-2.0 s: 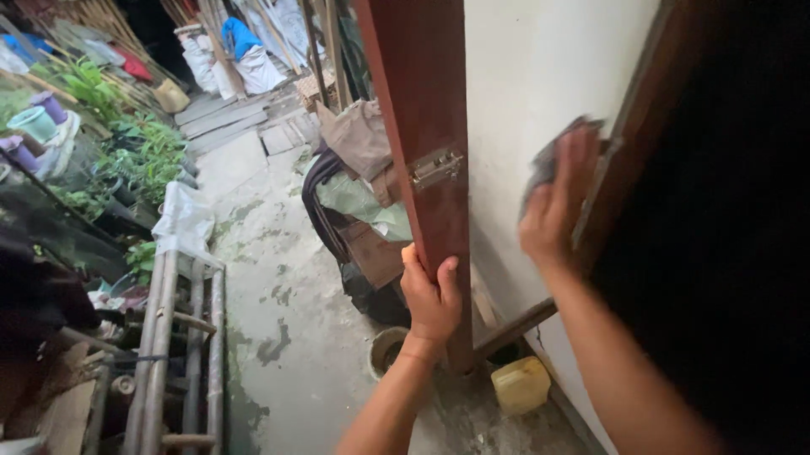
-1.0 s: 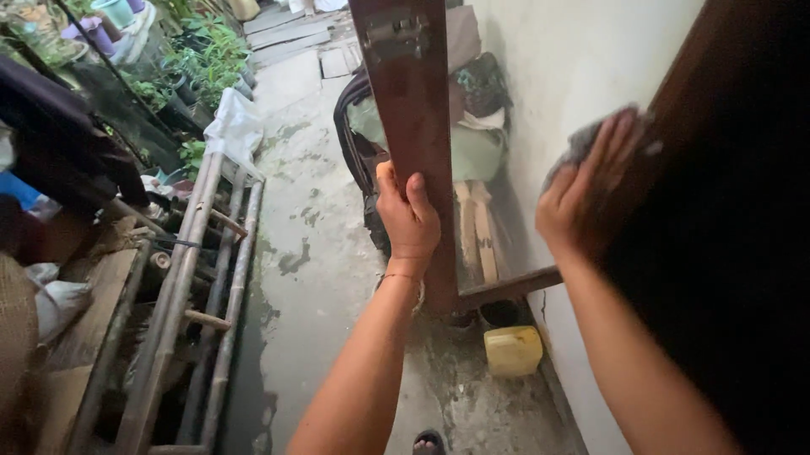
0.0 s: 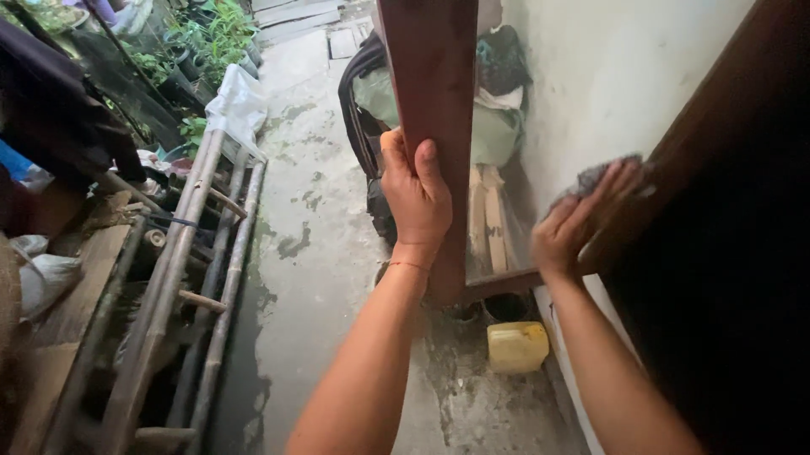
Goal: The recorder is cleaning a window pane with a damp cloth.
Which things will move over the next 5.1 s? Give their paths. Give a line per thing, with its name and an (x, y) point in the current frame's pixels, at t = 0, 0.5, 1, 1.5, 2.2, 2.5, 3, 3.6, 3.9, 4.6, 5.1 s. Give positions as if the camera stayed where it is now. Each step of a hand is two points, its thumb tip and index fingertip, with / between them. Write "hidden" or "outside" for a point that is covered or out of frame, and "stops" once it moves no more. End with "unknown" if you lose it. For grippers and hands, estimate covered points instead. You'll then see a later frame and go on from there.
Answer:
grey checked cloth: (605, 181) (517, 231) (604, 172) (563, 229) (544, 180) (600, 204) (521, 273) (557, 266) (510, 279) (530, 298) (467, 313)
wood-framed glass window sash: (544, 107) (544, 108) (542, 105) (546, 102) (549, 102) (555, 97) (557, 100) (560, 105) (557, 105) (558, 107) (579, 90)
left hand: (426, 139)/(417, 130) (428, 141)/(418, 128) (425, 143)/(414, 128) (427, 143)/(417, 128) (432, 148)/(420, 129) (432, 148)/(423, 130) (436, 150)/(427, 134) (434, 153)/(428, 139) (436, 156)/(428, 142) (434, 157)/(428, 142) (441, 177)/(434, 167)
right hand: (575, 191)/(620, 159) (488, 249)/(509, 223) (572, 186)/(617, 153) (549, 233)/(591, 214) (509, 206)/(538, 173) (582, 210)/(629, 186) (522, 271)/(551, 265) (560, 263)/(572, 275) (516, 275)/(534, 268) (543, 279)/(527, 280) (510, 290)/(483, 277)

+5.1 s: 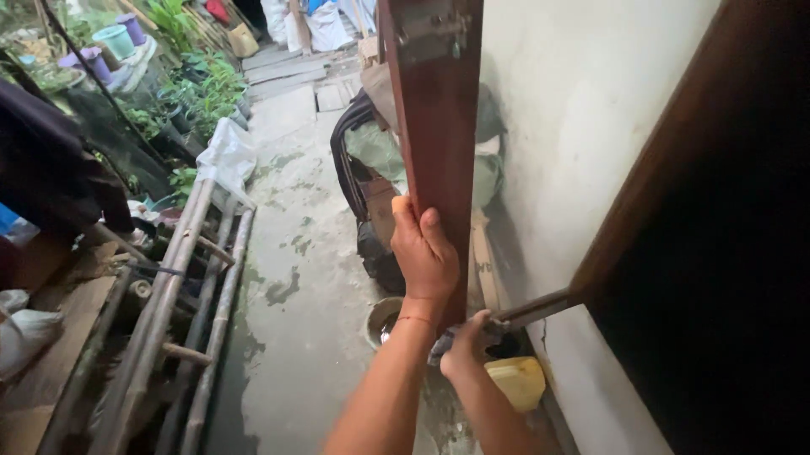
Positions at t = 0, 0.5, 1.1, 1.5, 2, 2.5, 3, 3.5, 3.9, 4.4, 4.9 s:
grey checked cloth: (458, 339) (505, 224) (522, 273) (590, 308) (784, 256) outside outside outside outside outside outside
wood-framed glass window sash: (538, 133) (548, 118) (550, 98) (634, 98) (809, 59) outside outside outside outside outside outside
left hand: (429, 206)/(422, 199) (446, 240)/(437, 217) (493, 271)/(468, 243) (567, 310)/(537, 271) (683, 334)/(637, 267) (755, 336)/(732, 262) outside/(804, 244) outside/(794, 256) (809, 338)/(776, 267) (738, 296)/(750, 272) (781, 183)/(793, 114)
right hand: (498, 314)/(471, 303) (513, 252)/(509, 216) (518, 294)/(506, 288) (607, 312)/(601, 297) (789, 279)/outside outside outside outside outside (740, 143)/outside outside

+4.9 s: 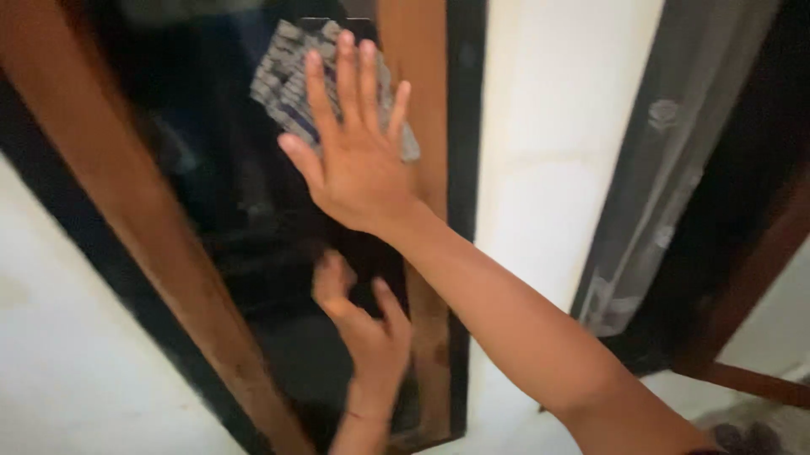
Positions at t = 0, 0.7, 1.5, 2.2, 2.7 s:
grey checked cloth: (327, 88) (318, 141) (292, 17) outside outside
left hand: (381, 282)/(339, 258) (379, 187)/(343, 145) (354, 110)/(310, 41) (305, 72)/outside unknown
right hand: (288, 140)/(315, 59) (332, 226)/(345, 143) (336, 109)/(330, 16) (255, 14)/outside outside

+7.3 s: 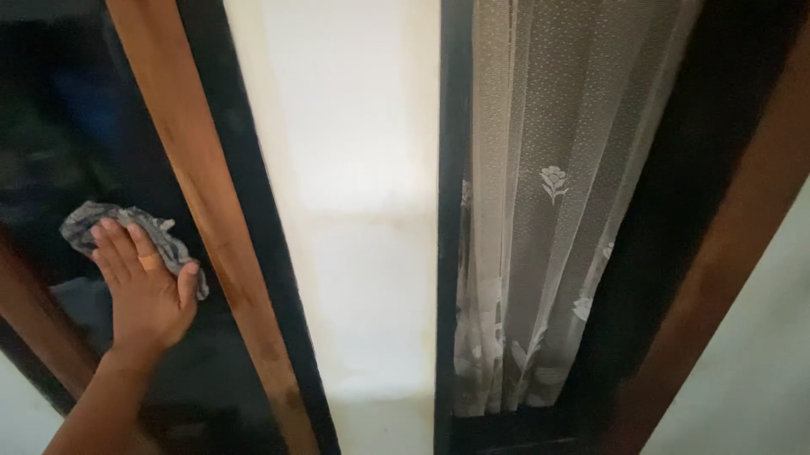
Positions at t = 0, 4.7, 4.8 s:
left hand: (191, 265)/(131, 224) outside outside

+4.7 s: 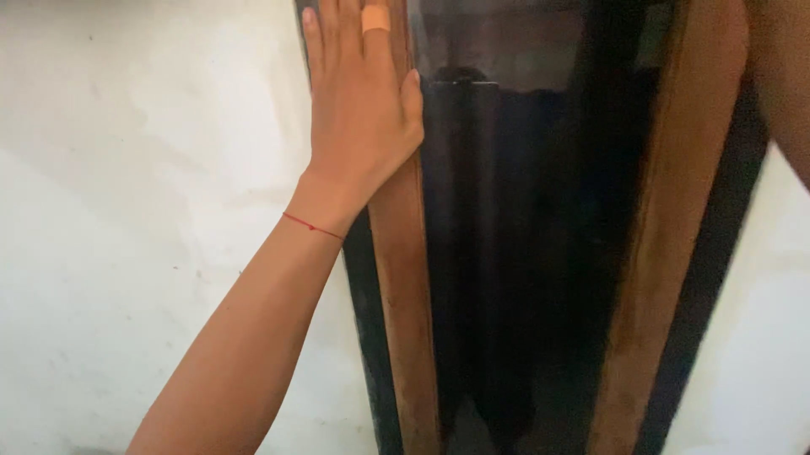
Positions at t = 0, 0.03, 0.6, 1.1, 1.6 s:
grey checked cloth: hidden hidden hidden (469, 5) (468, 175)
left hand: (412, 76)/(378, 17) (411, 75)/(376, 12) (409, 68)/(364, 2) (435, 53)/outside (514, 247)/(478, 174)

